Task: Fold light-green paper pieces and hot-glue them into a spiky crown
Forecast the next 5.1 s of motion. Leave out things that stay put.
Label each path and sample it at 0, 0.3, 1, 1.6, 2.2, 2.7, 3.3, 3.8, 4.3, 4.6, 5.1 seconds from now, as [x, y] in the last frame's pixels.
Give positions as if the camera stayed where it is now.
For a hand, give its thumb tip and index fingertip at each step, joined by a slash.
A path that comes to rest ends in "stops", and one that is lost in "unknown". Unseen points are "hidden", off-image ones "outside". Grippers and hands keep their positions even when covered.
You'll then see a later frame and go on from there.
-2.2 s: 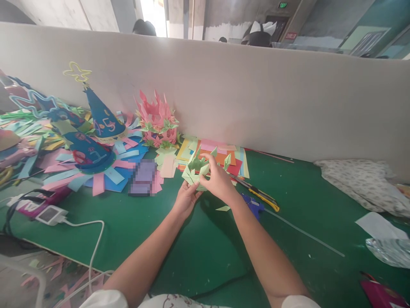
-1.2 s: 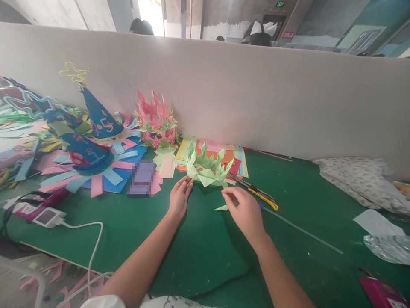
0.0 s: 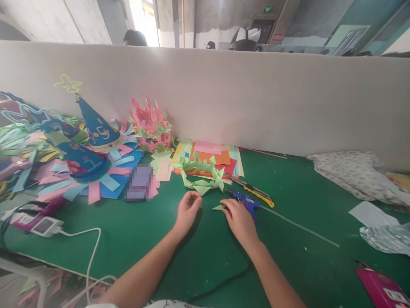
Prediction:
blue hot glue gun: [248, 204] [248, 204] [248, 204] [247, 204] [239, 202] [234, 200] [230, 203] [231, 202] [233, 202] [240, 202] [243, 203]
folded light-green paper leaf: [219, 207] [217, 209] [214, 206] [209, 199] [202, 195] [203, 198] [202, 197] [202, 197] [201, 195] stops
left hand: [201, 197]/[200, 197] [217, 213]/[220, 205] [215, 209]/[221, 209] [211, 201]/[213, 203] [202, 193]/[201, 195] [200, 191]/[198, 198] [200, 191]/[197, 199] [199, 190]/[196, 198] [197, 189]/[195, 198] [197, 188]/[195, 196] [194, 187]/[199, 190]
right hand: [227, 208]/[219, 203] [223, 208]/[218, 209] [219, 207]/[214, 208] [244, 212]/[254, 216] [236, 215]/[235, 212] [232, 208]/[229, 213] [228, 210]/[232, 220] [229, 210]/[232, 219] [231, 210]/[233, 219] [237, 208]/[236, 212] [241, 208]/[249, 218]

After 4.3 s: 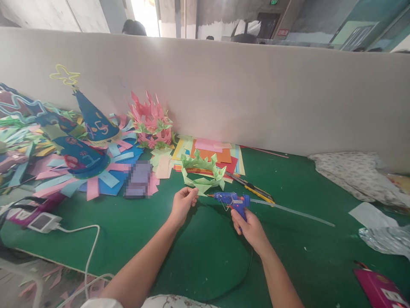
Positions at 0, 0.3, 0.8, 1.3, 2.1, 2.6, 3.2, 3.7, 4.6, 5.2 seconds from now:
blue hot glue gun: [234, 202] [241, 202] [244, 202] [249, 202] stops
folded light-green paper leaf: [201, 193] [200, 191] [200, 191] [205, 196] [190, 183] [189, 184] [190, 181] hidden hidden hidden
left hand: [198, 188]/[195, 197] [197, 187]/[195, 194] [195, 185]/[200, 188] [201, 193]/[198, 190] [186, 182]/[186, 185] [189, 189]/[184, 183] [193, 189]/[187, 186] [193, 184]/[193, 187] stops
right hand: [231, 209]/[233, 218] [237, 208]/[236, 211] [242, 208]/[249, 217] [209, 188]/[203, 190] [200, 180]/[200, 185] [203, 179]/[202, 185] [204, 179]/[201, 184] [202, 174]/[201, 175] [202, 175]/[200, 177] [201, 177]/[200, 179]

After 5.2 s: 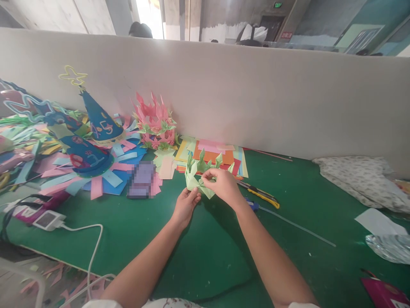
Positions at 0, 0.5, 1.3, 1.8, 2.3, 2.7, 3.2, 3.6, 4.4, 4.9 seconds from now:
light-green spiky paper crown: [206, 175] [206, 175] [207, 175] [205, 174] [209, 169] [211, 166] [207, 165] [204, 169] stops
folded light-green paper leaf: hidden hidden hidden hidden hidden hidden hidden [225, 186] [224, 178] [227, 176]
left hand: [198, 187]/[196, 189] [197, 187]/[196, 189] [197, 187]/[195, 190] [196, 186]/[196, 187] [198, 180]/[196, 184] [201, 174]/[199, 177] [194, 174]/[192, 172] [189, 181]/[186, 171] [192, 187]/[192, 187] [198, 191]/[198, 191]
right hand: [205, 179]/[203, 181] [206, 180]/[203, 182] [203, 181]/[202, 182] [203, 180]/[203, 182] [204, 177]/[204, 178] [208, 170]/[208, 171] [214, 166]/[210, 164] [245, 186]/[240, 187] [224, 185]/[228, 181] [238, 182]/[234, 183]

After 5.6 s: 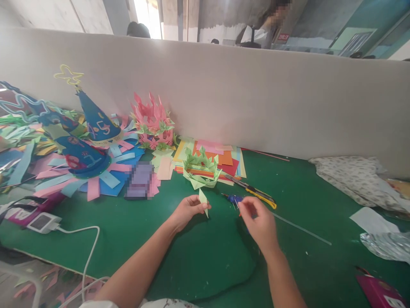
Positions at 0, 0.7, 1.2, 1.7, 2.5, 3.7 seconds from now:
blue hot glue gun: [238, 201] [246, 202] [231, 203] [230, 202] [232, 202] [250, 200]
folded light-green paper leaf: [203, 200] [199, 193] [198, 194] [199, 195] [198, 194] [197, 192]
left hand: [208, 205]/[208, 204] [198, 191]/[197, 192] [199, 192]/[196, 191] [200, 193]/[196, 192] [198, 191]/[194, 190] [194, 188]/[192, 188]
right hand: [241, 203]/[240, 206] [243, 214]/[242, 210] [230, 209]/[228, 215] [228, 208]/[229, 217] [229, 209]/[233, 220] [248, 203]/[246, 203]

